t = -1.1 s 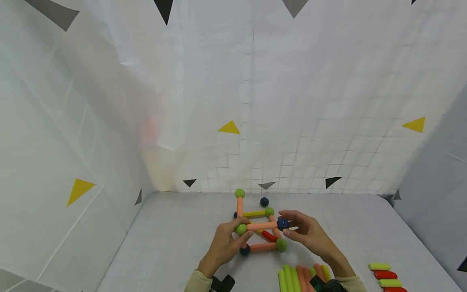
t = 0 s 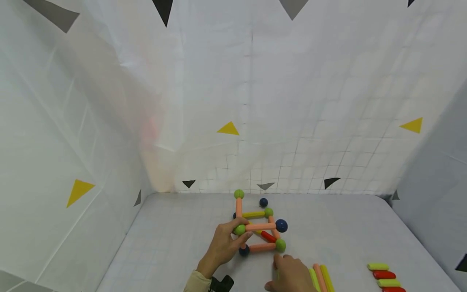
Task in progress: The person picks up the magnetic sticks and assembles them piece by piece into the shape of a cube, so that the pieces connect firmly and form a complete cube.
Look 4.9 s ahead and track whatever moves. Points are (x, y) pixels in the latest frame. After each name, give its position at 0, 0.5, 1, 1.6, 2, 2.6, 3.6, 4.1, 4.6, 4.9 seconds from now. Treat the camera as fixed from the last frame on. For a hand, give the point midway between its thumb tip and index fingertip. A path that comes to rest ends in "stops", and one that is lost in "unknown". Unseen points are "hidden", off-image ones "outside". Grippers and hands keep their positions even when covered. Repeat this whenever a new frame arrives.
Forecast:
long lime green magnetic stick: hidden (270, 275) (283, 247) (282, 238) (281, 234) stops
short lime green magnetic stick: (378, 266) (378, 266) (378, 266) (378, 266) (378, 266) (378, 266) (378, 266) (366, 256) (355, 246) (349, 241)
right hand: (275, 280) (275, 282) (284, 243) (284, 232) (282, 231) (280, 239) (317, 235) unknown

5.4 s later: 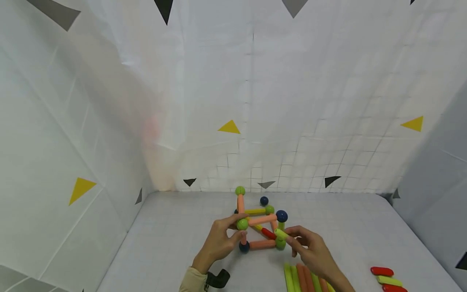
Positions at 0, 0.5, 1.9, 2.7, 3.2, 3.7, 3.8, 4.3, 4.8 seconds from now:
long lime green magnetic stick: (289, 277) (289, 277) (287, 273) (275, 261) (268, 242) (267, 239) (267, 238) (266, 234) (264, 230)
short lime green magnetic stick: (282, 235) (258, 229) (254, 228) stops
right hand: (290, 234) (263, 226) (286, 273) (277, 264) (268, 243) (269, 238) (269, 237) (266, 234) (266, 230)

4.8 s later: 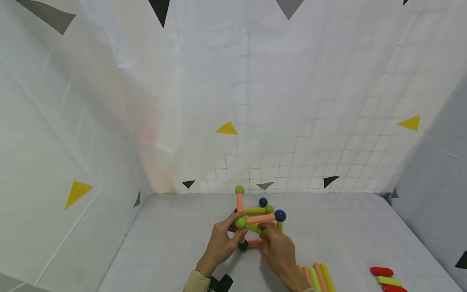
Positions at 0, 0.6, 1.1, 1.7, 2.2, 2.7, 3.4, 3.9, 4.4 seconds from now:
dark blue magnetic ball: (280, 216) (280, 216) (280, 216) (280, 216) (280, 216) (271, 231) (242, 224) stops
long lime green magnetic stick: (280, 227) (280, 227) (280, 227) (280, 227) (279, 231) (269, 246) (239, 237) (239, 237) hidden
long lime green magnetic stick: (263, 232) (263, 232) (267, 234) (268, 235) (267, 236) (256, 244) hidden hidden hidden
short lime green magnetic stick: (252, 228) (252, 228) (253, 228) (253, 228) (253, 228) (242, 228) hidden hidden hidden
left hand: (253, 222) (253, 222) (253, 222) (253, 221) (246, 231) (238, 237) (233, 223) (244, 213) (252, 221)
right hand: (265, 231) (266, 232) (277, 233) (279, 236) (278, 241) (271, 255) (250, 254) (236, 286) outside

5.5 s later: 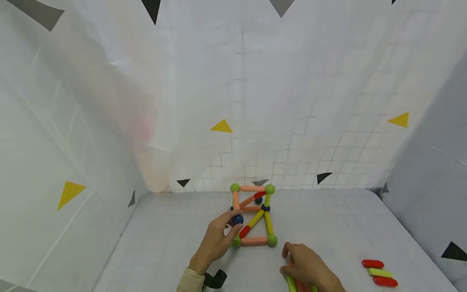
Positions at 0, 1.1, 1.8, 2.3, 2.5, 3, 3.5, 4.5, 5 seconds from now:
dark blue magnetic ball: (258, 200) (258, 200) (258, 200) (258, 200) (258, 200) (258, 200) (258, 200) (251, 195) (250, 196)
long lime green magnetic stick: (291, 282) (281, 219) (256, 218) stops
right hand: (286, 265) (294, 214) (270, 214) (273, 213) (270, 214) (289, 195) (278, 189) (261, 195) (258, 200)

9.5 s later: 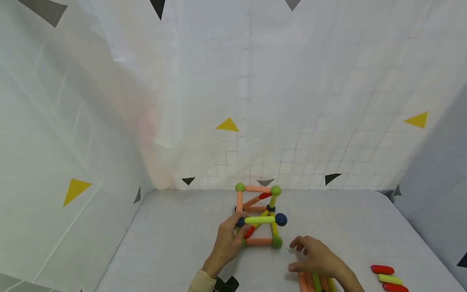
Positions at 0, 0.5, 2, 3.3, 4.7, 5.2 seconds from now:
long salmon pink magnetic stick: (302, 282) hidden (280, 234) stops
right hand: (293, 256) (294, 275) (283, 229) (281, 234) unknown

